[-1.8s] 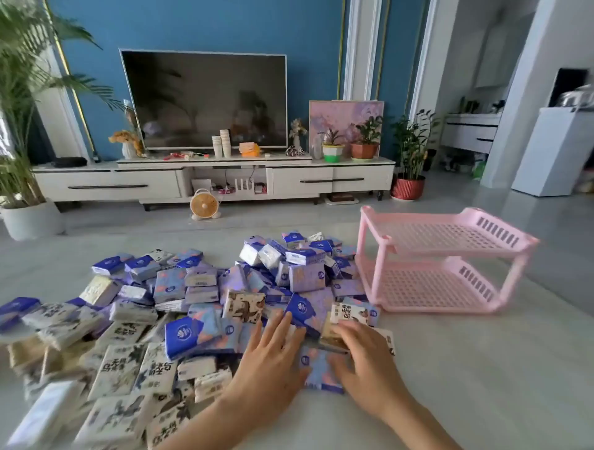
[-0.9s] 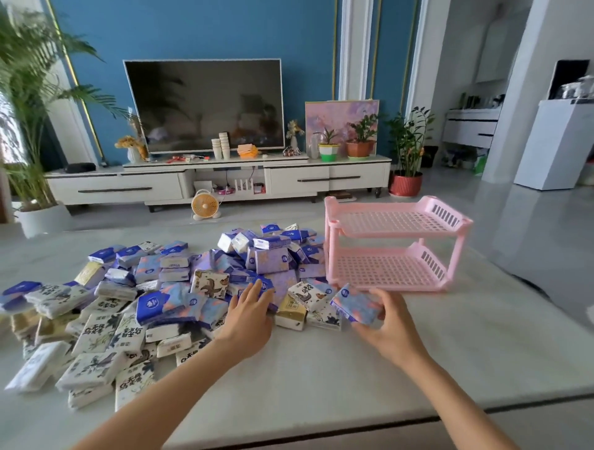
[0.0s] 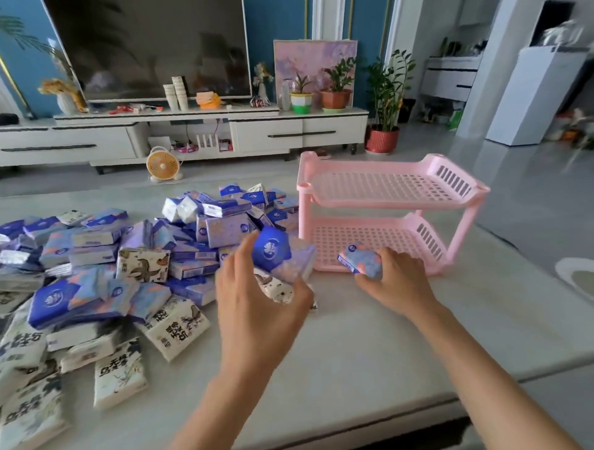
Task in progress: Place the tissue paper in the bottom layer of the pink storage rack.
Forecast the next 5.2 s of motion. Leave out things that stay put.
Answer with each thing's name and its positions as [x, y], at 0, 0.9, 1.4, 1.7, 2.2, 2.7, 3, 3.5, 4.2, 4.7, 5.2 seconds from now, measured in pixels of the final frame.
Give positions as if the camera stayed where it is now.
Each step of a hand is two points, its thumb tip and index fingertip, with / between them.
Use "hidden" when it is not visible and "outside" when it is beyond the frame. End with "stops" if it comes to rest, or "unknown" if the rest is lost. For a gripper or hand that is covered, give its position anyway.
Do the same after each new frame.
light blue floral tissue pack: [360, 262] [442, 296] [441, 302] [417, 295] [398, 286] stops
purple tissue pack with navy end: [283, 254] [400, 284] [403, 296] [362, 283] [365, 281] stops
light blue floral tissue pack: [288, 268] [288, 268] [288, 268] [288, 268] [288, 268] [288, 268] [288, 268] [288, 268] [288, 268] [276, 258] [283, 318]
purple tissue pack with navy end: [195, 289] [195, 289] [195, 289] [195, 289] [195, 289] [195, 289] [195, 289] [195, 289] [200, 286] [204, 284] [246, 275]
left hand: [301, 275]/[262, 228] [378, 309]/[391, 280] [424, 380]/[419, 334] [384, 317]/[370, 278] [385, 319]/[373, 285] [383, 317]/[372, 284] [386, 318]/[377, 285] [384, 317]/[392, 311] [220, 296]/[197, 264] [213, 283]/[177, 269] [249, 264]/[260, 261]
right hand: [359, 271]/[378, 267] [443, 310]/[448, 287] [429, 305]/[441, 282] [412, 307]/[413, 282] [392, 301]/[402, 303] [419, 297]/[410, 282] [417, 298]/[409, 284] [404, 296]/[395, 292] [287, 275]/[286, 245] [275, 270]/[285, 246] [282, 324]/[277, 306]

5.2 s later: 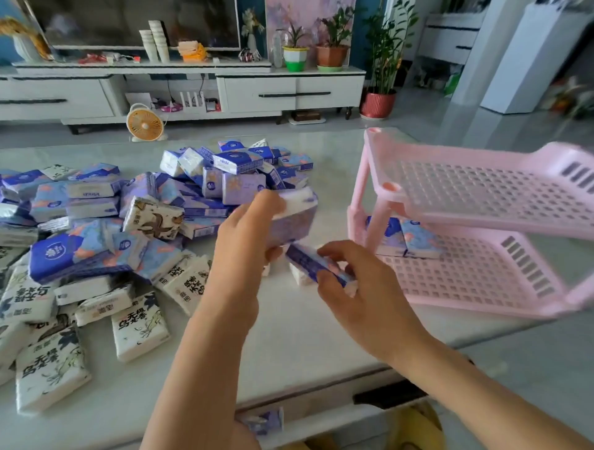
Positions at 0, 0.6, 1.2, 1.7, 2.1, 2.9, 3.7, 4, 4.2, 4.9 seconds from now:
light blue floral tissue pack: [318, 266] [474, 240] [450, 242] stops
purple tissue pack with navy end: [290, 216] [479, 328] [470, 277] [506, 247] [485, 243] [482, 245] stops
left hand: [289, 207]/[295, 207] [489, 307]/[463, 320] [481, 282]/[478, 265] [445, 273]/[432, 236] [437, 274]/[411, 245] [431, 275]/[398, 248] [381, 273]/[391, 276] [270, 243]/[279, 226] [225, 239]/[228, 217] [219, 219]/[220, 214]
right hand: [319, 272]/[310, 256] [465, 245]/[482, 243] [510, 231]/[487, 235] [520, 243]/[528, 231] [488, 257]/[496, 243] [480, 267]/[488, 244] [397, 253]/[389, 258] [305, 233]/[295, 235] [278, 213]/[273, 202] [234, 224]/[262, 202]

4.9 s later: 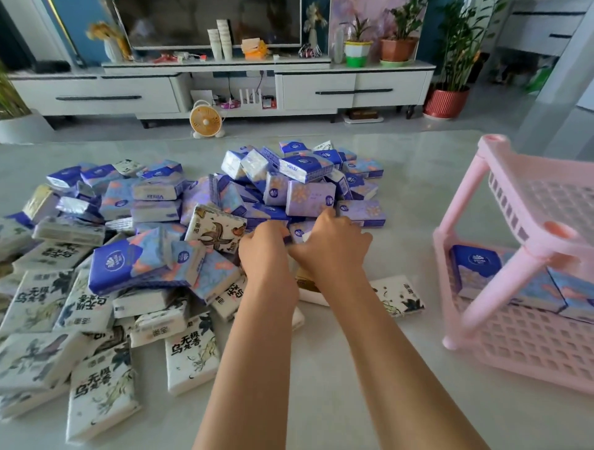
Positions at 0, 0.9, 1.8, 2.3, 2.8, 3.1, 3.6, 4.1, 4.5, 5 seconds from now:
purple floral tissue pack: [304, 231] [340, 235] [511, 333] [499, 320] [498, 314] stops
light blue floral tissue pack: hidden [272, 236] [476, 414] [530, 447] [561, 384] outside [558, 341] [551, 332] [553, 331] [565, 331]
left hand: [283, 235]/[285, 232] [266, 248]/[258, 234] [483, 371]/[522, 394] [513, 395]/[567, 420] [554, 365]/outside outside/[575, 288] [564, 403]/[533, 317] outside/[518, 373] outside/[577, 324] [468, 330]/[499, 343]
right hand: [295, 238]/[327, 216] [328, 251]/[343, 214] [520, 357]/[498, 319] [514, 336]/[493, 313] outside/[585, 323] outside [591, 340]/outside [577, 359]/[570, 328] [575, 352]/[566, 321] [513, 366]/[472, 339]

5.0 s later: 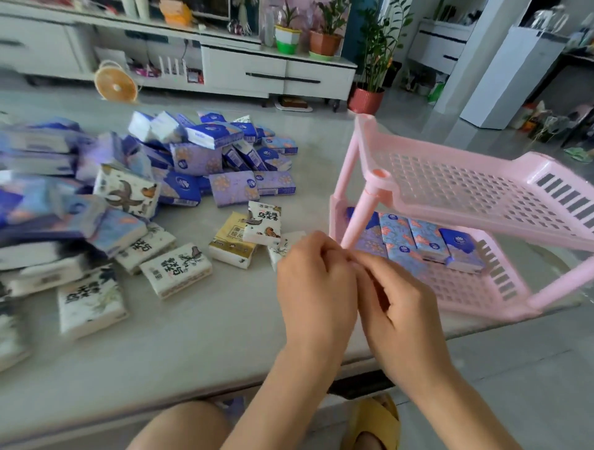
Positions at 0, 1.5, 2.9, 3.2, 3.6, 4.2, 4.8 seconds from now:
light blue floral tissue pack: [118, 232] [111, 230] [466, 280] [456, 273] [452, 276] [441, 269] [441, 270]
light blue floral tissue pack: [74, 218] outside [489, 336] [481, 307] [458, 299] [470, 305] [495, 272]
left hand: [331, 252]/[351, 259] [18, 224]/outside [449, 330]/[459, 346] [450, 310]/[445, 316] [413, 293]/[418, 296] [427, 302]/[432, 303] [456, 274]/[456, 278]
right hand: [351, 267]/[332, 257] [36, 232]/[82, 189] [467, 272]/[466, 265] [457, 276]/[454, 257] [446, 292]/[453, 261] [449, 289]/[441, 272] [442, 303]/[455, 249]

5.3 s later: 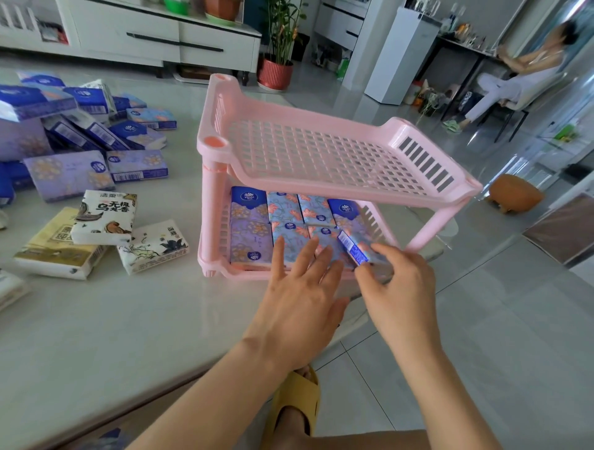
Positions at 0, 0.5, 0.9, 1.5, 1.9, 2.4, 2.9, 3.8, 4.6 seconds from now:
light blue floral tissue pack: [362, 249] [360, 241] [357, 245] [349, 239] [352, 248] [352, 248] [352, 248] hidden hidden
pink plastic storage rack: [325, 183] [325, 183] [325, 183] [325, 183] [325, 183] [325, 183] [328, 180] [277, 161] [280, 158]
left hand: [340, 298]/[328, 277] [320, 321]/[317, 270] [319, 322]/[316, 267] [316, 313]/[308, 256] [308, 278]/[272, 220] [267, 255]/[284, 255] [146, 246]/[162, 224] [128, 234]/[150, 208] [187, 209]/[198, 180]
right hand: [363, 260]/[368, 240] [357, 269]/[370, 246] [357, 267]/[359, 251] [352, 247]/[361, 245] [296, 226]/[314, 196] [297, 222]/[313, 199] [166, 170]/[182, 161] [272, 220]/[310, 226] [307, 202]/[324, 222]

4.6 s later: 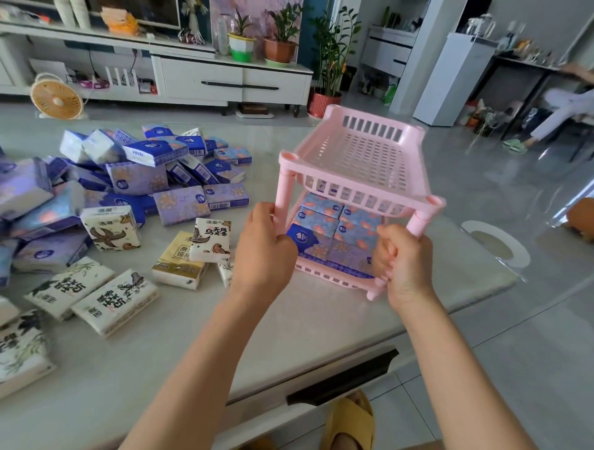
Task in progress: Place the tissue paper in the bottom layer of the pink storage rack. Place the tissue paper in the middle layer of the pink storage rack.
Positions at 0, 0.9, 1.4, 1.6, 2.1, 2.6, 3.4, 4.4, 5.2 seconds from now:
white tissue pack with ink flowers: [226, 272] [226, 272] [219, 284] [224, 279] [333, 233] [304, 241] [310, 253] [317, 252] [319, 256]
white tissue pack with bird print: [211, 240] [211, 240] [223, 240] [226, 245] [229, 228] [241, 231] [276, 262] [357, 255] [345, 261]
left hand: [275, 236]/[283, 211] [204, 250]/[202, 214] [225, 248]/[216, 209] [210, 252]/[217, 221] [228, 219]/[223, 231] [240, 221]/[235, 235] [277, 246]/[273, 257] [314, 307]/[308, 252] [323, 272]/[319, 229]
right hand: [379, 232]/[396, 251] [346, 244]/[347, 221] [227, 280]/[227, 226] [217, 285]/[235, 248] [325, 219]/[351, 202] [310, 228]/[311, 216] [302, 259]/[304, 233] [371, 258]/[363, 238] [360, 267]/[347, 243]

